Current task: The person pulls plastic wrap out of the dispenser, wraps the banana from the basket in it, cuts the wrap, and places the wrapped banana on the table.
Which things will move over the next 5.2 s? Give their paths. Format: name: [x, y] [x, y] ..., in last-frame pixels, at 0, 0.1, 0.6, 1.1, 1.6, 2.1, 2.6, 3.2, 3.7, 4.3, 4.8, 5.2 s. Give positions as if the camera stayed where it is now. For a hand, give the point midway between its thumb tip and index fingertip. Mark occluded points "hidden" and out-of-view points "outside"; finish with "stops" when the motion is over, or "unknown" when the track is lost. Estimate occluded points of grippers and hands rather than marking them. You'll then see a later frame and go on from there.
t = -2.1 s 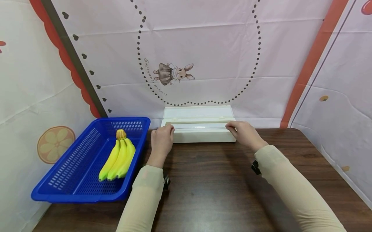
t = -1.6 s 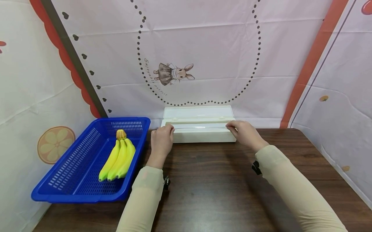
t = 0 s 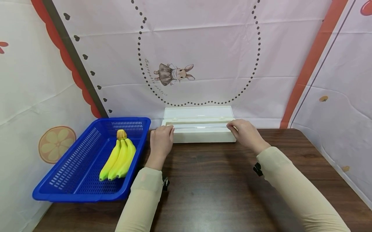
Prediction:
left hand: [171, 128] [171, 128] [170, 129] [170, 130] [170, 130] [170, 131] [170, 131] [169, 132] [170, 133] [170, 134] [170, 136] [170, 137]
right hand: [226, 128] [226, 128] [226, 127] [227, 128] [227, 128] [227, 128] [227, 129] [228, 129] [228, 131] [228, 133] stops

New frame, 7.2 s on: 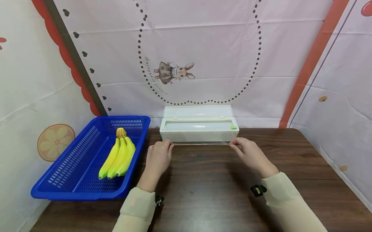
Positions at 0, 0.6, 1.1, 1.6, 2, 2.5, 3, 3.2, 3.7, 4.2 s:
clear plastic wrap: [201, 136] [201, 138] [200, 140] [200, 141] [200, 142] [200, 143] [200, 144] stops
left hand: [170, 146] [170, 150] [171, 153] [170, 155] [170, 157] [170, 160] [170, 161] [170, 162] [171, 164] [170, 166]
right hand: [229, 147] [228, 151] [228, 153] [228, 156] [228, 158] [227, 160] [228, 162] [227, 163] [228, 165] [228, 166]

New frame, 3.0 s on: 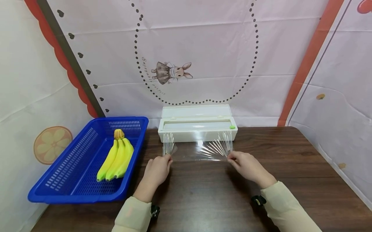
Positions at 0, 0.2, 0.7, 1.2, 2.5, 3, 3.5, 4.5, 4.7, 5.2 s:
clear plastic wrap: [198, 144] [198, 145] [198, 145] [199, 147] [198, 149] [199, 150] [198, 151] [199, 152] stops
left hand: [169, 162] [168, 163] [169, 165] [169, 167] [169, 172] [169, 174] [169, 176] [169, 180] stops
right hand: [226, 162] [226, 162] [227, 164] [227, 166] [228, 170] [228, 172] [228, 174] [229, 177] [229, 178] [230, 180]

